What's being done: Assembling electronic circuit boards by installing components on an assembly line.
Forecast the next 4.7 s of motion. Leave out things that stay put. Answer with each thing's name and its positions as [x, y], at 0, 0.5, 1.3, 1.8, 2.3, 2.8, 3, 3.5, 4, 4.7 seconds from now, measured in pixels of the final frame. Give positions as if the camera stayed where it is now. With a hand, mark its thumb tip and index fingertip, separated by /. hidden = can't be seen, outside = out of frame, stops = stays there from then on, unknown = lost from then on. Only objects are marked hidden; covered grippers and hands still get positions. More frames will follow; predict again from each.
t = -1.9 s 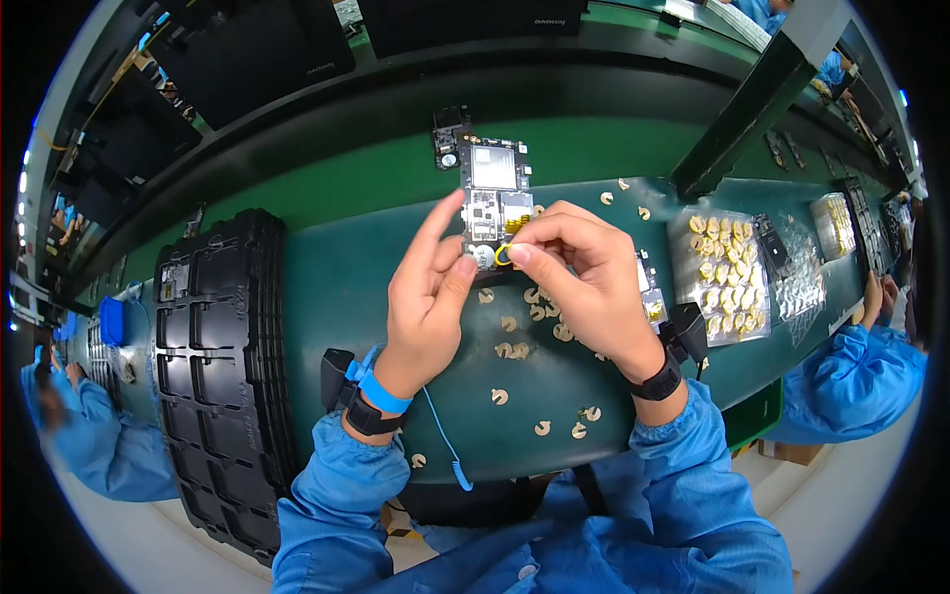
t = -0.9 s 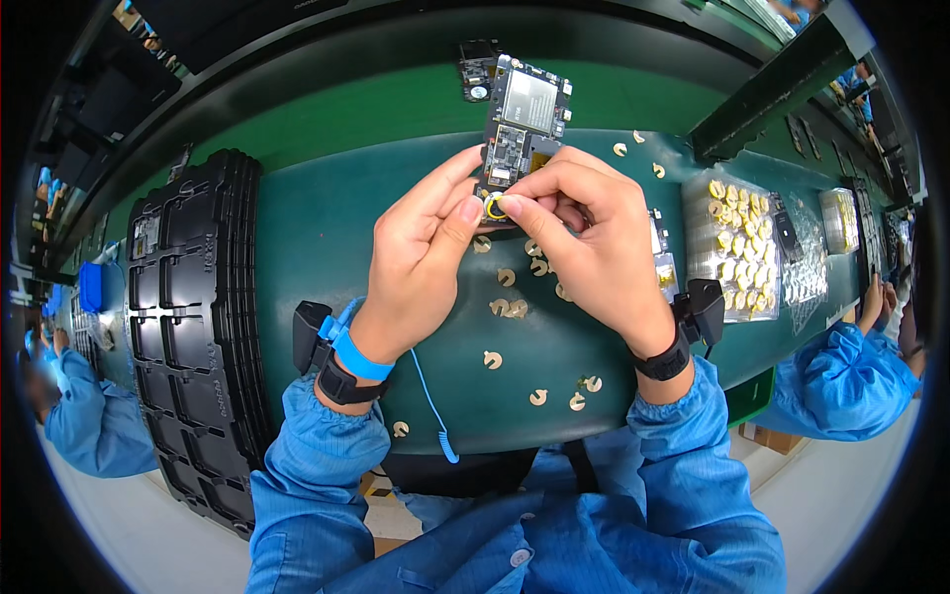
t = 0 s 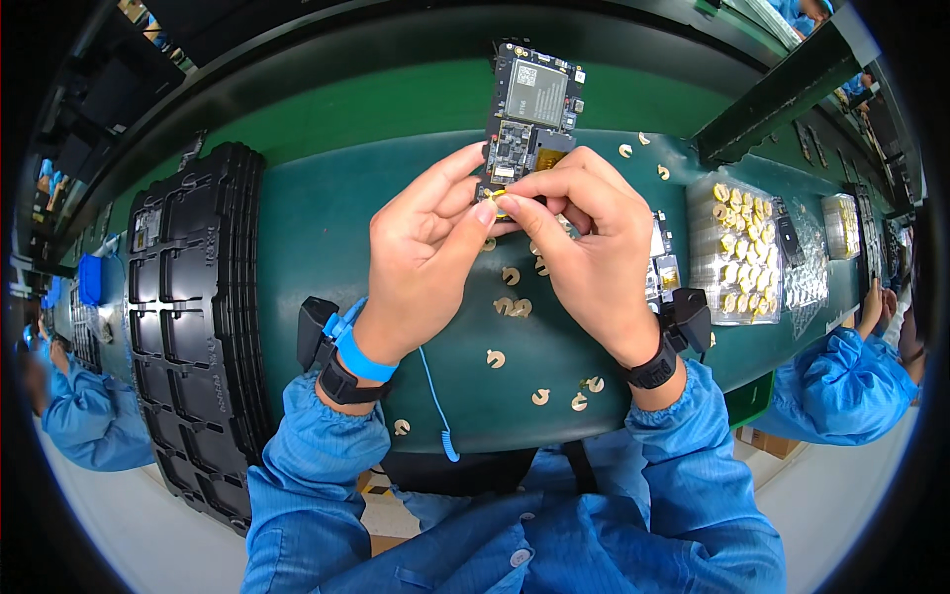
circuit board: [530, 128] [532, 129] [472, 129] [700, 216] [815, 226] [749, 125] hidden hidden hidden [790, 142]
yellow-rimmed coin battery: [497, 199] [497, 204] [451, 202] [655, 285] [792, 257] [739, 126] hidden hidden hidden hidden
circuit board: [628, 66] [628, 66] [628, 66] [628, 66] [628, 66] [628, 66] [628, 66] [628, 66] [588, 71] [485, 131]
left hand: [489, 200]/[491, 138] [491, 204]/[494, 139] [445, 189]/[439, 148] [502, 219]/[552, 202] [486, 207]/[504, 206] [484, 212]/[499, 207] [499, 213]/[512, 209] [494, 197]/[509, 198] [500, 198]/[514, 195] [466, 168]/[482, 146]
right hand: [515, 202]/[522, 190] [516, 201]/[517, 184] [526, 185]/[534, 165] [714, 287]/[693, 261] [824, 272]/[809, 268] [762, 124]/[755, 129] [754, 125]/[749, 123] [605, 113]/[605, 81] [580, 68]/[602, 59] [752, 264]/[759, 250]

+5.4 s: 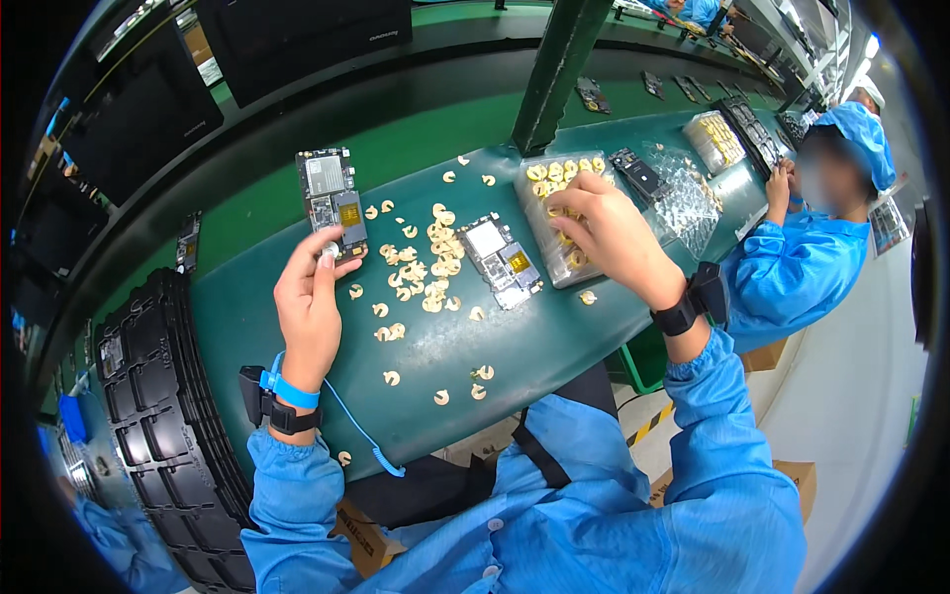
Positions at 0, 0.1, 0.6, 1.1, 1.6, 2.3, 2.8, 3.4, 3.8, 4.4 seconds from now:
circuit board: [332, 205] [339, 207] [302, 217] [304, 212] [305, 217] [302, 215] [332, 225] [326, 212] [352, 212] [360, 208]
left hand: [327, 253]/[327, 217] [332, 257]/[347, 240] [349, 261]/[352, 252] [335, 257]/[342, 255] [341, 259]/[340, 249] [327, 255]/[336, 242] [330, 256]/[349, 253] [344, 261]/[352, 258] [343, 259]/[340, 217] [339, 256]/[346, 219]
right hand: [565, 219]/[564, 204] [563, 222]/[560, 209] [358, 249]/[355, 252] [359, 251]/[354, 249] [361, 258]/[360, 252] [372, 239]/[386, 227] [374, 270]/[359, 252] [368, 257]/[369, 247] stops

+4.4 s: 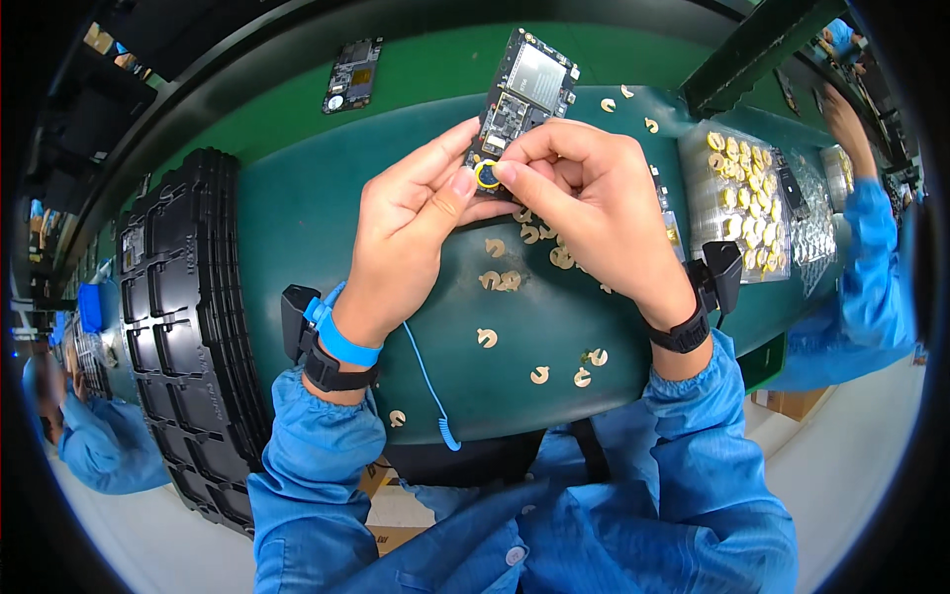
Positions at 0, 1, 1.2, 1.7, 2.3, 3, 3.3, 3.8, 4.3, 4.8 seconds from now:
circuit board: [521, 108] [518, 106] [518, 107] [497, 110] [530, 10] [613, 10] stops
yellow-rimmed coin battery: [488, 174] [479, 176] [475, 177] [461, 166] [525, 99] [602, 29] stops
circuit board: [353, 76] [353, 76] [353, 76] [353, 76] [353, 76] [398, 67] [454, 88] [482, 92] [451, 91] [393, 94]
left hand: [468, 166]/[481, 118] [470, 171]/[479, 112] [470, 170]/[479, 114] [459, 155]/[463, 114] [437, 155]/[414, 111] [396, 131]/[419, 117] [422, 136]/[439, 106] [462, 170]/[483, 168] [479, 180]/[491, 172] [419, 139]/[449, 133]
right hand: [508, 172]/[515, 173] [506, 179]/[512, 172] [508, 178]/[503, 165] [518, 141]/[539, 128] [517, 31]/[540, 9] [422, 113]/[446, 51] [732, 188]/[740, 172] [754, 186]/[751, 164] [524, 170]/[499, 145] [476, 174]/[472, 147]

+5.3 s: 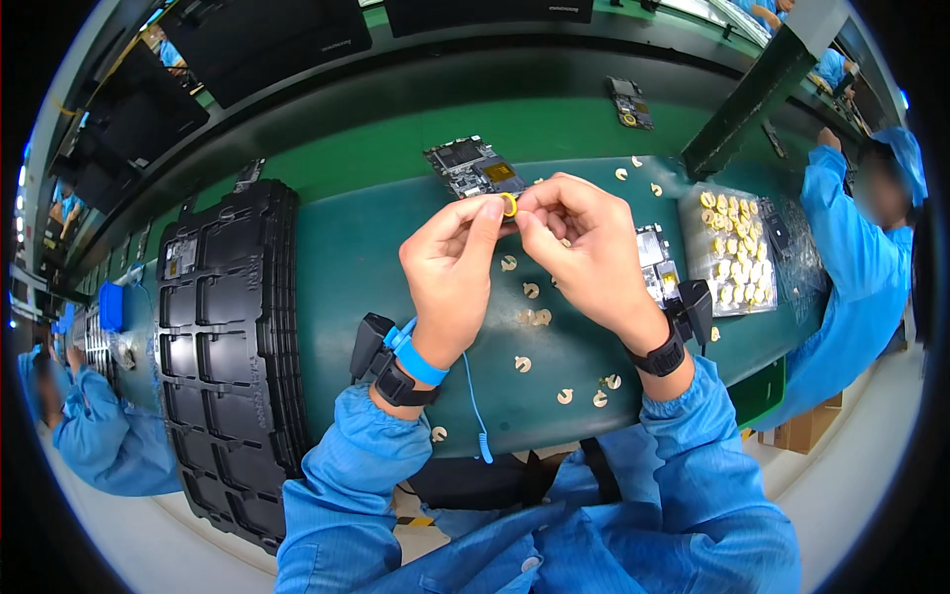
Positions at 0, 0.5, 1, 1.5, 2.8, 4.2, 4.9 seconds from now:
circuit board: [477, 175] [470, 154] [460, 153] [495, 180] [534, 147] [547, 162] [546, 162]
yellow-rimmed coin battery: [506, 205] [515, 201] [520, 185] [555, 207] [555, 204] [527, 225] [524, 219]
left hand: [493, 204]/[506, 195] [504, 221]/[506, 205] [504, 194]/[511, 197] [537, 212]/[537, 216] [514, 208]/[509, 161] [515, 216]/[531, 177] [523, 227]/[532, 173]
right hand: [529, 223]/[525, 212] [523, 225]/[525, 216] [591, 220]/[612, 225] [573, 208]/[572, 205] [569, 200]/[566, 199] [543, 223]/[547, 218] [538, 224]/[547, 219]

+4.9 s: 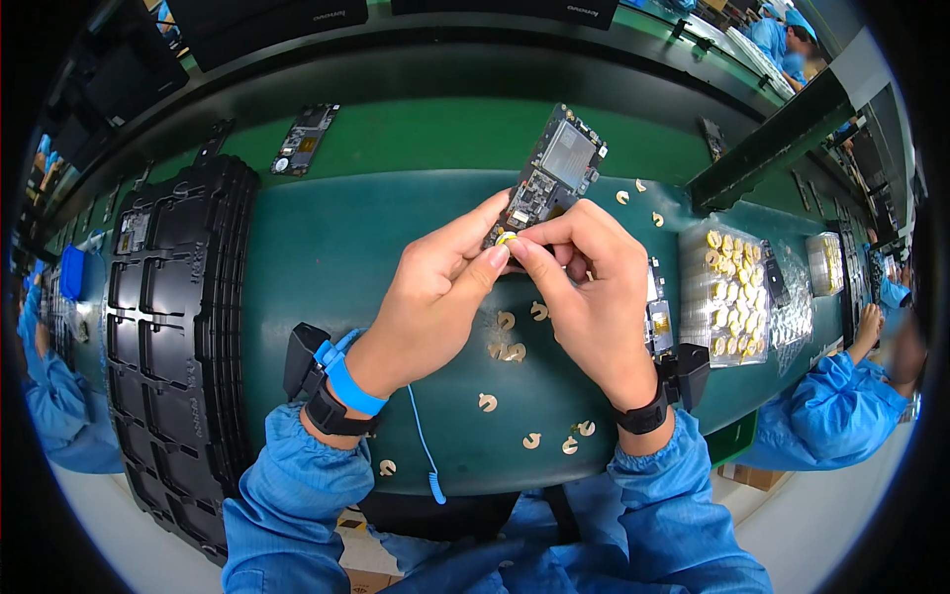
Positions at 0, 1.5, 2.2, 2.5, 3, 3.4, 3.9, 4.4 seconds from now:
circuit board: [551, 178] [519, 165] [683, 122] stops
yellow-rimmed coin battery: [508, 241] [485, 226] hidden hidden hidden hidden hidden [684, 139]
left hand: [506, 251]/[525, 186] [490, 224]/[501, 181] [449, 222]/[461, 194] [382, 132]/[386, 134] [187, 105]/[185, 120] [111, 224]/[92, 195] [158, 351]/[167, 323] [506, 282]/[512, 266]
right hand: [524, 248]/[535, 244] [538, 219]/[540, 200] [500, 195]/[520, 195] [597, 572]/[604, 569] outside [439, 574]/[435, 573] [589, 541]/[586, 539] [635, 541]/[637, 529]

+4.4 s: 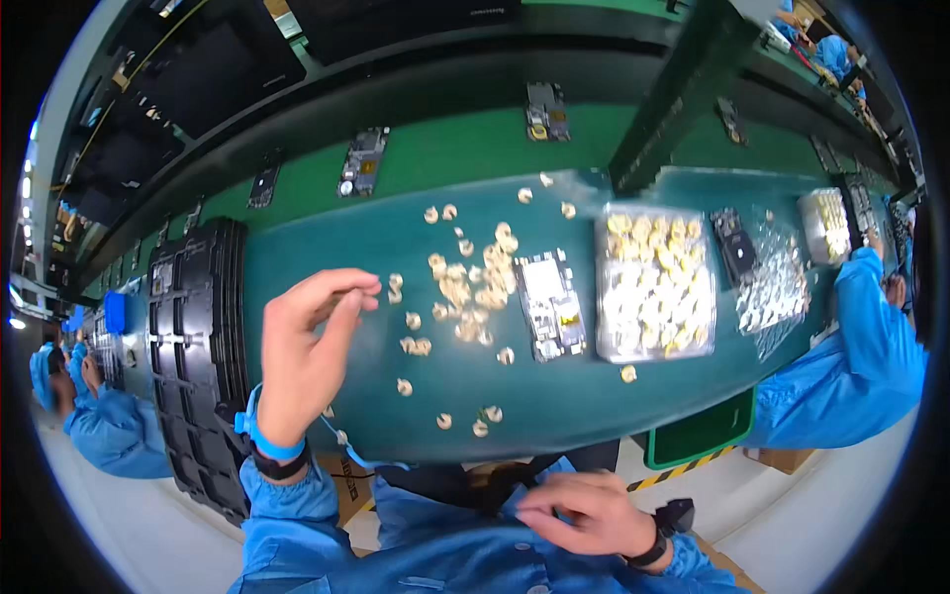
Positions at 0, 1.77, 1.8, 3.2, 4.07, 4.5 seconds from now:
yellow-rimmed coin battery: hidden [396, 222] [396, 224] [391, 198] [404, 219] [497, 190]
left hand: [359, 293]/[370, 280] [390, 224]/[398, 214] [388, 225]/[395, 215] [379, 204]/[394, 198] [396, 226]/[407, 225] [397, 191]/[398, 181]
right hand: [525, 518]/[524, 506] [409, 215]/[409, 214] [410, 217]/[410, 214] [430, 280]/[463, 276] [414, 228]/[416, 217] [502, 195]/[510, 196]

